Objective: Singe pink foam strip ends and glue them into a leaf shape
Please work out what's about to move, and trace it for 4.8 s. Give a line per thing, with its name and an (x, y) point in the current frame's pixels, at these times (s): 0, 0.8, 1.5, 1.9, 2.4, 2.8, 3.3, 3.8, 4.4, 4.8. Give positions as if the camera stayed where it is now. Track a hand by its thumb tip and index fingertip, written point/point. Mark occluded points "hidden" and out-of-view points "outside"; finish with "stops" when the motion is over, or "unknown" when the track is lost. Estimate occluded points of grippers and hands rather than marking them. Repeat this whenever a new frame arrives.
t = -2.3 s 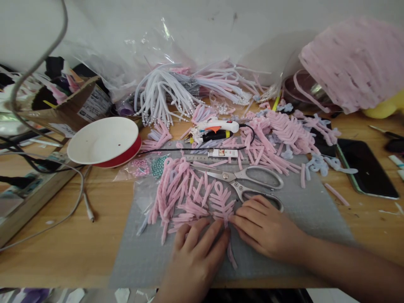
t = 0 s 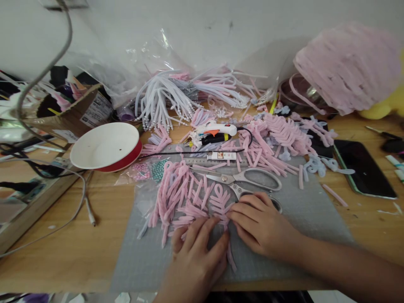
pink fuzzy strip leaf with stem: (223, 211) (226, 214) (246, 180) (241, 184) (239, 186) (240, 188) (236, 185) (239, 188) stops
left hand: (226, 247)/(230, 234) (219, 235)/(221, 244) (242, 200)/(236, 205) (244, 198)/(238, 203) (244, 199)/(242, 202) (245, 202)/(241, 207) (241, 198)/(237, 200) (244, 201)/(243, 203) (247, 205)/(242, 210) (245, 202)/(239, 208)
right hand: (236, 224)/(228, 217) (243, 223)/(249, 227) (253, 188)/(253, 196) (249, 195)/(247, 199) (246, 199)/(245, 202) (253, 202)/(248, 209) (254, 190)/(249, 191) (256, 201)/(253, 211) (256, 199)/(250, 201) (258, 197)/(254, 193)

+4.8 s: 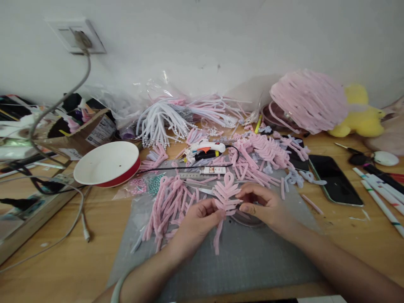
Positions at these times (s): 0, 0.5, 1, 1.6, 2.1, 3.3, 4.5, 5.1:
left hand: (229, 210)/(225, 217) (234, 213)/(224, 221) (234, 215)/(226, 213) (225, 212)/(223, 209) (223, 212)/(225, 206) (228, 211)/(225, 213) (222, 202)/(221, 202) (219, 200)/(220, 203)
right hand: (239, 205)/(238, 202) (241, 198)/(238, 200) (229, 206)/(230, 211) (230, 205)/(231, 210) (232, 206)/(235, 211) (233, 206)/(232, 208) (231, 210)/(229, 211) (231, 214)/(227, 214)

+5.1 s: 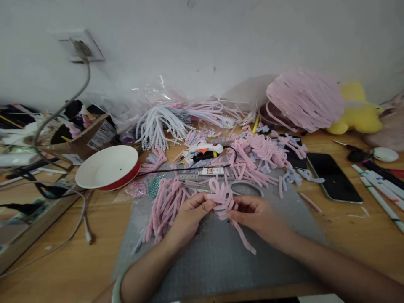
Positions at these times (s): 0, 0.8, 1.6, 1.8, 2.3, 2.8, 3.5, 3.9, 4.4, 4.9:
pink fuzzy strip leaf with stem: (223, 202) (219, 219) (216, 227) (214, 226) (214, 224) (217, 220) (214, 232) (217, 225) stops
left hand: (215, 200)/(217, 204) (216, 200)/(221, 201) (218, 207)/(217, 213) (220, 205)/(216, 214) (212, 209)/(212, 208) (213, 203)/(214, 205) (205, 221)/(208, 221) (208, 208)/(208, 210) (203, 204)/(203, 210) (203, 213)/(202, 211)
right hand: (227, 214)/(224, 214) (223, 226)/(225, 222) (222, 233)/(223, 226) (222, 235)/(216, 224) (221, 229)/(221, 226) (222, 224)/(226, 224) (225, 236)/(224, 231) (224, 232)/(225, 228) (225, 230)/(225, 225) (225, 229)/(226, 224)

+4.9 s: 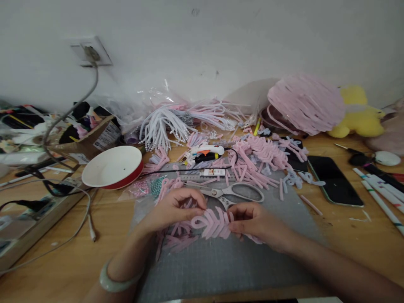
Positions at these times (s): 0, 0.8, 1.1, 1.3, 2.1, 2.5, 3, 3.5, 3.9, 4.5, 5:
pink fuzzy strip leaf with stem: (215, 225) (215, 220) (214, 226) (215, 225) (220, 202) (220, 212) (220, 211) (220, 211) (224, 235) (227, 236) (228, 241)
left hand: (204, 213)/(204, 211) (205, 199)/(205, 208) (208, 210)/(208, 211) (210, 209)/(210, 210) (224, 203)/(223, 203) (227, 212)/(224, 205) (226, 209)/(229, 206) (226, 211)/(223, 210) (232, 236)/(227, 240) (235, 232)/(228, 242) (235, 237)/(227, 246)
right hand: (225, 228)/(227, 224) (225, 227)/(228, 225) (225, 231)/(227, 229) (223, 230)/(225, 227) (224, 208)/(222, 207) (228, 206)/(227, 204) (228, 211)/(229, 214) (230, 209)/(232, 213) (240, 209)/(234, 197) (235, 220)/(231, 220) (236, 210)/(231, 210)

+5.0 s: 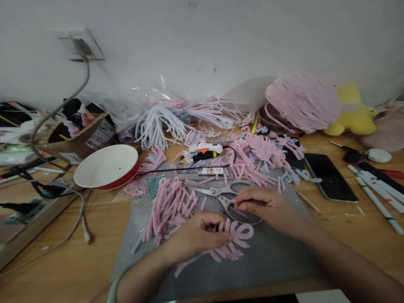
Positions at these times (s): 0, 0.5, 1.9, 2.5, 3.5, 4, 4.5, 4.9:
pink fuzzy strip leaf with stem: (229, 240) (231, 244) (238, 246) (221, 204) (223, 201) (225, 199) (223, 202) (221, 199)
left hand: (235, 236)/(227, 245) (238, 243)/(227, 246) (240, 250)/(234, 248) (224, 205)/(221, 203) (223, 206)/(222, 202) (226, 213)/(222, 210) (231, 211)/(230, 205) (226, 205)/(225, 202)
right hand: (236, 209)/(231, 209) (233, 230)/(231, 229) (234, 236)/(227, 235) (229, 213)/(226, 211) (230, 200)/(230, 203) (233, 197)/(233, 201) (228, 206)/(228, 210) (230, 201)/(230, 208)

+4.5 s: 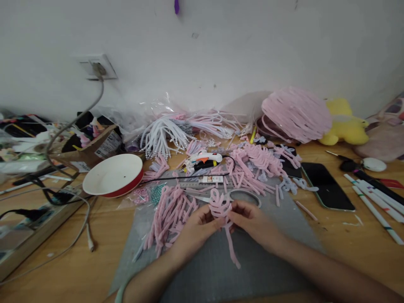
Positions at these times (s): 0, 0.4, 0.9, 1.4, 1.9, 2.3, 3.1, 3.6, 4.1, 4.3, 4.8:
pink fuzzy strip leaf with stem: (222, 210) (219, 206) (217, 205) (230, 238) (227, 237) (225, 236) (213, 223) (212, 227) stops
white hot glue gun with orange trigger: (204, 158) (204, 158) (204, 158) (201, 157) (220, 124) (263, 89) (239, 200) (237, 212) (233, 219) (233, 221) (231, 223)
left hand: (229, 218)/(228, 213) (224, 212)/(224, 210) (220, 212)/(216, 207) (227, 252)/(230, 248) unknown
right hand: (226, 213)/(227, 217) (228, 208)/(228, 215) (230, 199)/(230, 209) (209, 157)/(214, 152) (224, 134)/(223, 138) (253, 115)/(253, 109) (244, 203)/(245, 193) (244, 207)/(243, 199) (242, 211)/(240, 204) (241, 212)/(239, 206) (242, 210)/(237, 207)

